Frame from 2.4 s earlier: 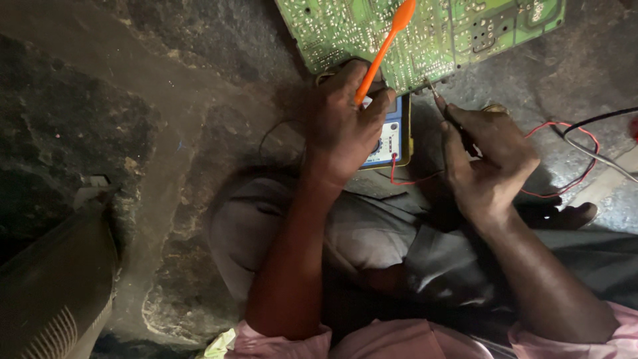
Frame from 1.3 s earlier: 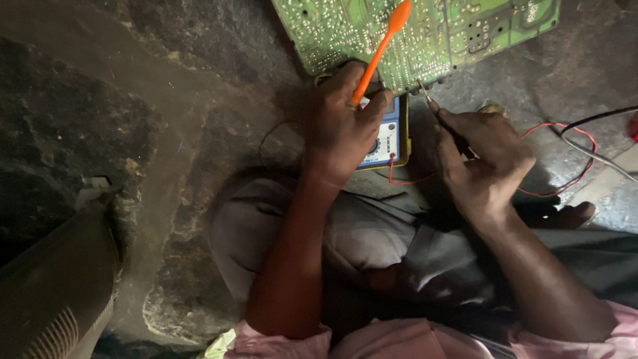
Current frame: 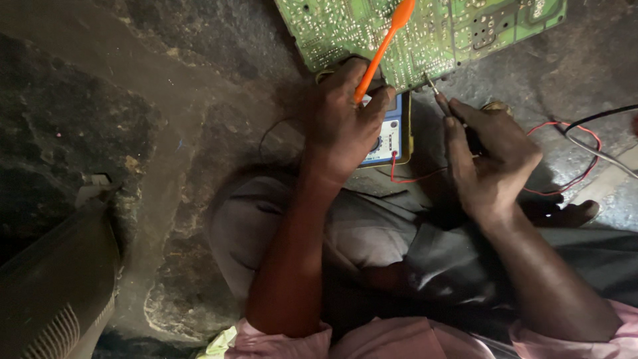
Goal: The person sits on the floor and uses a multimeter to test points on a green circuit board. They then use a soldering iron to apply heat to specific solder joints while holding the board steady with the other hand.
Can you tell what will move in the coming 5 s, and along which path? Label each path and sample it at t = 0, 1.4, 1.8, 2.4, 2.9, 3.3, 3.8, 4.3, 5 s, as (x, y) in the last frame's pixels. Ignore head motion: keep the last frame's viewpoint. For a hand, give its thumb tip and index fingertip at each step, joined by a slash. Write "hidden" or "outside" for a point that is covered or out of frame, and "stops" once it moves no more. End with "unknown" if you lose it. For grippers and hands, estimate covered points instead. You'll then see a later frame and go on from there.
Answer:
orange toothbrush: (385, 47) (370, 44) (368, 42) (364, 42) (373, 39) (381, 43) stops
yellow soldering iron: hidden outside outside outside (580, 139) (532, 143) (536, 142) (529, 142) (527, 146)
dark pointed test probe: (446, 108) (428, 161) stops
green circuit board: (420, 31) (390, 15) (391, 16) (375, 0) (404, 19) (419, 27) stops
left hand: (391, 88)/(367, 92) (383, 87)/(362, 82) (382, 86)/(361, 83) (379, 86)/(358, 84) (387, 85)/(367, 78) (389, 87)/(371, 80) stops
right hand: (456, 122)/(459, 105) outside (634, 66)/outside outside (619, 184)/(628, 161) (570, 174)/(575, 158) (573, 172)/(569, 157) (564, 175)/(570, 162) (563, 181)/(566, 158)

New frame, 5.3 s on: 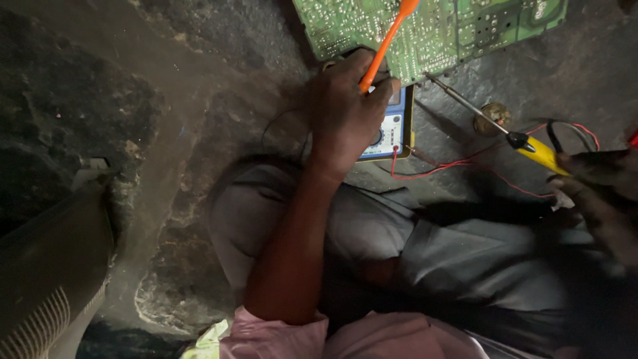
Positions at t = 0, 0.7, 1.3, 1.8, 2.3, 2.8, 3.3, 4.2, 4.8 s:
orange toothbrush: (388, 42) (387, 43) (388, 42) (388, 41) (388, 40) (389, 41) (390, 41) (405, 71) (405, 77)
left hand: (396, 81)/(373, 81) (394, 81)/(374, 83) (395, 80)/(375, 80) (393, 80)/(373, 83) (395, 79)/(375, 78) (397, 80)/(377, 74) (395, 82)/(374, 73) (391, 90)/(375, 97) (387, 96)/(369, 108)
right hand: (555, 182)/(557, 174) (550, 183)/(552, 163) (553, 177)/(557, 154) (549, 173)/(555, 152) (546, 174)/(550, 159) (547, 168)/(555, 149) (546, 167)/(556, 146) (543, 164)/(552, 150) (544, 166)/(553, 153)

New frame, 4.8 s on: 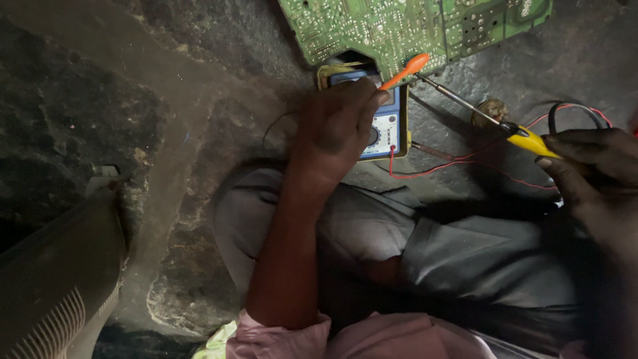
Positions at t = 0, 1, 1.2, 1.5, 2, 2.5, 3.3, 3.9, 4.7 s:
orange toothbrush: (399, 77) (395, 122) (401, 110) (399, 129) (370, 53) (381, 56) (384, 55) (388, 57) (400, 76)
yellow soldering iron: (516, 135) (558, 133) (546, 133) (532, 138) (526, 135) (522, 134) (514, 134) stops
left hand: (382, 96)/(365, 109) (386, 120)/(371, 122) (383, 117)/(372, 121) (383, 129)/(374, 130) (378, 80)/(364, 79) (382, 86)/(371, 94) (384, 85)/(376, 88) (377, 83)/(361, 96) (388, 93)/(369, 106)
right hand: (546, 160)/(555, 147) (575, 160)/(576, 148) (581, 160)/(586, 144) (566, 157)/(574, 147) (559, 161)/(569, 147) (553, 158)/(556, 142) (546, 161)/(551, 144) stops

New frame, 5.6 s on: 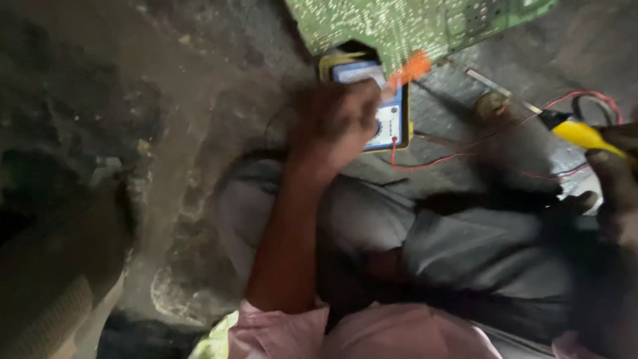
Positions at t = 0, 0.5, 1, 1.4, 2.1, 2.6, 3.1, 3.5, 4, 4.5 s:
orange toothbrush: (401, 78) (404, 62) (374, 47) (383, 41) (382, 41) (386, 42) stops
yellow soldering iron: (560, 125) (540, 127) (531, 128) (525, 131) (529, 131) (525, 133) (517, 135) (512, 138) (521, 139) (531, 128)
left hand: (380, 112)/(372, 113) (388, 102)/(370, 116) (381, 77)/(370, 75) (387, 78)/(369, 73) stops
right hand: (588, 148)/(563, 146) (576, 155)/(574, 151) (565, 157)/(572, 142) (554, 161)/(563, 142) (557, 158)/(565, 140) (548, 159)/(548, 152) (546, 161)/(552, 144) (539, 170)/(541, 150) (549, 176)/(540, 162) (551, 155)/(538, 150)

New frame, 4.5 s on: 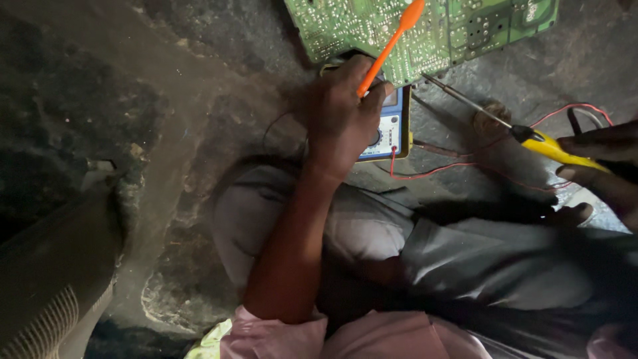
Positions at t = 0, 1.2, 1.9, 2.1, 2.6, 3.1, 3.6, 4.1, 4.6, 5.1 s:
yellow soldering iron: (528, 138) (516, 145) (522, 142) (522, 141) (521, 138) (515, 136) (514, 139) (517, 136) (521, 132) (516, 135)
right hand: (548, 165)/(534, 160) (543, 178)/(538, 161) (541, 173)/(542, 155) (536, 170)/(536, 165) (534, 162)/(529, 153) (539, 164)/(537, 144) (541, 170)/(545, 143) (545, 167)/(547, 144) (541, 156)/(541, 141) (538, 190)/(521, 151)

